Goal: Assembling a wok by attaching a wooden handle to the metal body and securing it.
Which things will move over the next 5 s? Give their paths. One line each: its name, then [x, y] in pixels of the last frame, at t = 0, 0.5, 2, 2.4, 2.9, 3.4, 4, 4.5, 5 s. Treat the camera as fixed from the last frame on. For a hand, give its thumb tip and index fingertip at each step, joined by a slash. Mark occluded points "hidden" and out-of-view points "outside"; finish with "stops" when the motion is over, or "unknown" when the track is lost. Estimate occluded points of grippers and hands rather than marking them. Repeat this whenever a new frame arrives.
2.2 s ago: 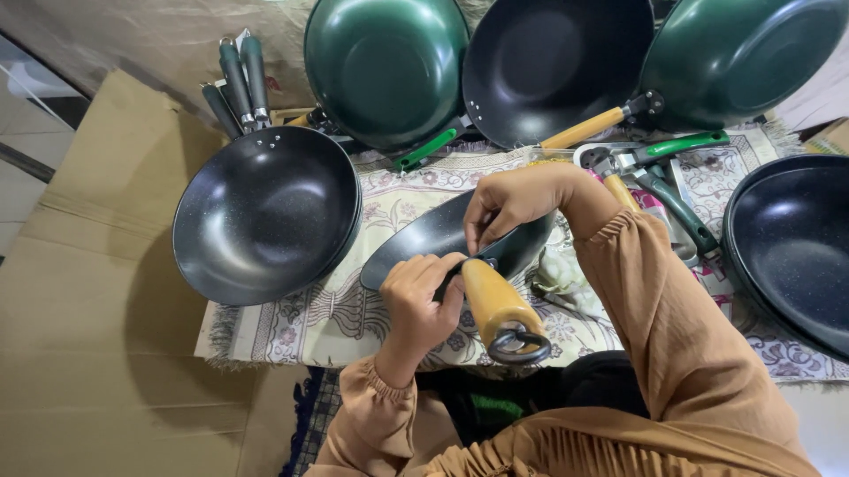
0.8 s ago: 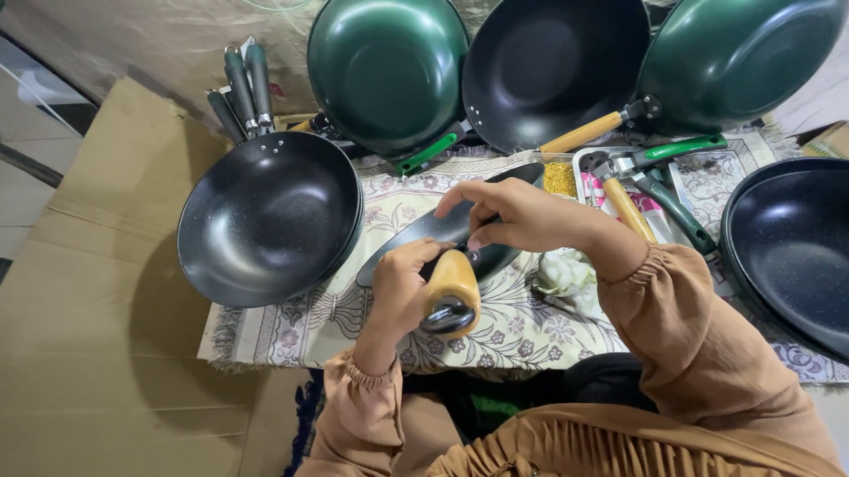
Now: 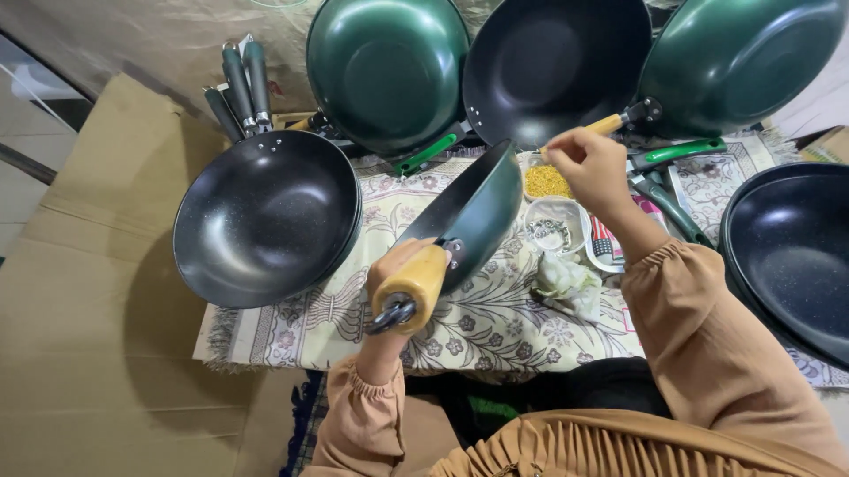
wooden handle with metal loop: [413, 285] [410, 289] [427, 295] [428, 296] [428, 295] [430, 297] [431, 298] [431, 294] [440, 292]
small metal nut: hidden hidden hidden hidden hidden hidden hidden [551, 202] [484, 245]
right hand: [549, 155]/[549, 148] [554, 224]/[551, 222] [555, 225]/[556, 225] [559, 221]/[554, 221] [556, 227]/[551, 229] [558, 235]/[551, 232] [553, 238]/[553, 233] [548, 210]/[557, 197] [484, 249]/[480, 238]

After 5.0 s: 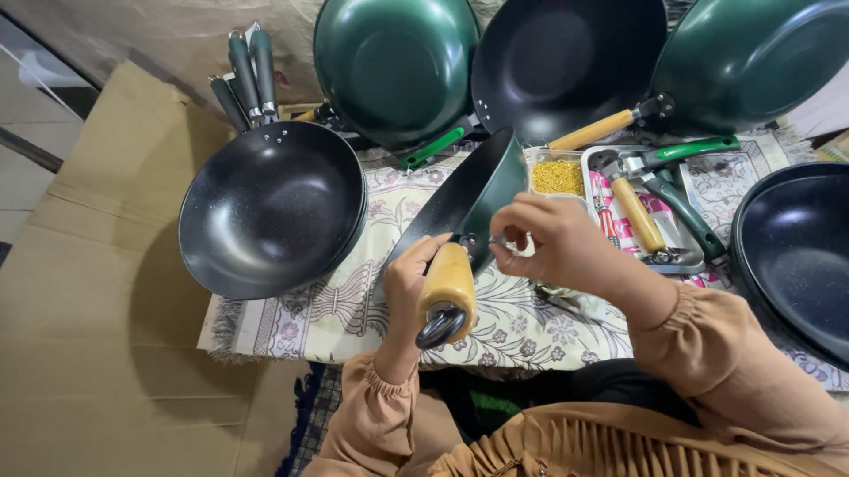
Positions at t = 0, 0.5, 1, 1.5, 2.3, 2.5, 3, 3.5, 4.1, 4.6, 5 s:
small metal nut: [494, 241] [475, 243] [472, 243] stops
right hand: [493, 245]/[490, 234] [480, 245]/[479, 234] [478, 243]/[475, 239] [482, 245]/[474, 244] [476, 243]/[476, 240] [479, 244]/[473, 243] [481, 243]/[475, 237] [481, 242]/[477, 242] stops

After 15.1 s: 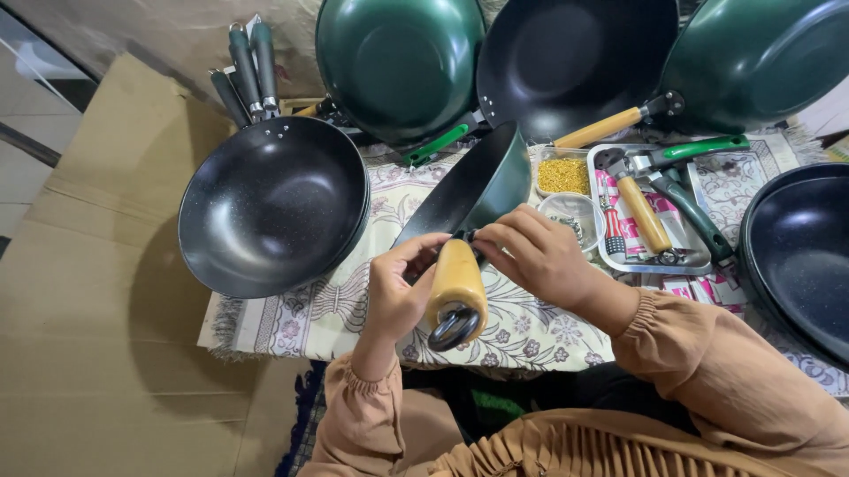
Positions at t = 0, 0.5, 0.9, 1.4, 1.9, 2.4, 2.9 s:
wooden handle with metal loop: [456, 286] [459, 284] [458, 274] [455, 270] [457, 272] [493, 294] [497, 305]
left hand: [448, 261]/[456, 242] [449, 262]/[453, 237] [447, 251]/[451, 227] [446, 249]/[448, 229] [448, 250]/[450, 233] [459, 263]/[457, 241] [460, 276]/[444, 242]
right hand: [481, 237]/[479, 233] [475, 234]/[481, 230] [478, 235]/[478, 229] [477, 243]/[475, 241] [474, 245]/[480, 245] [459, 249]/[448, 221] [468, 248]/[462, 249]

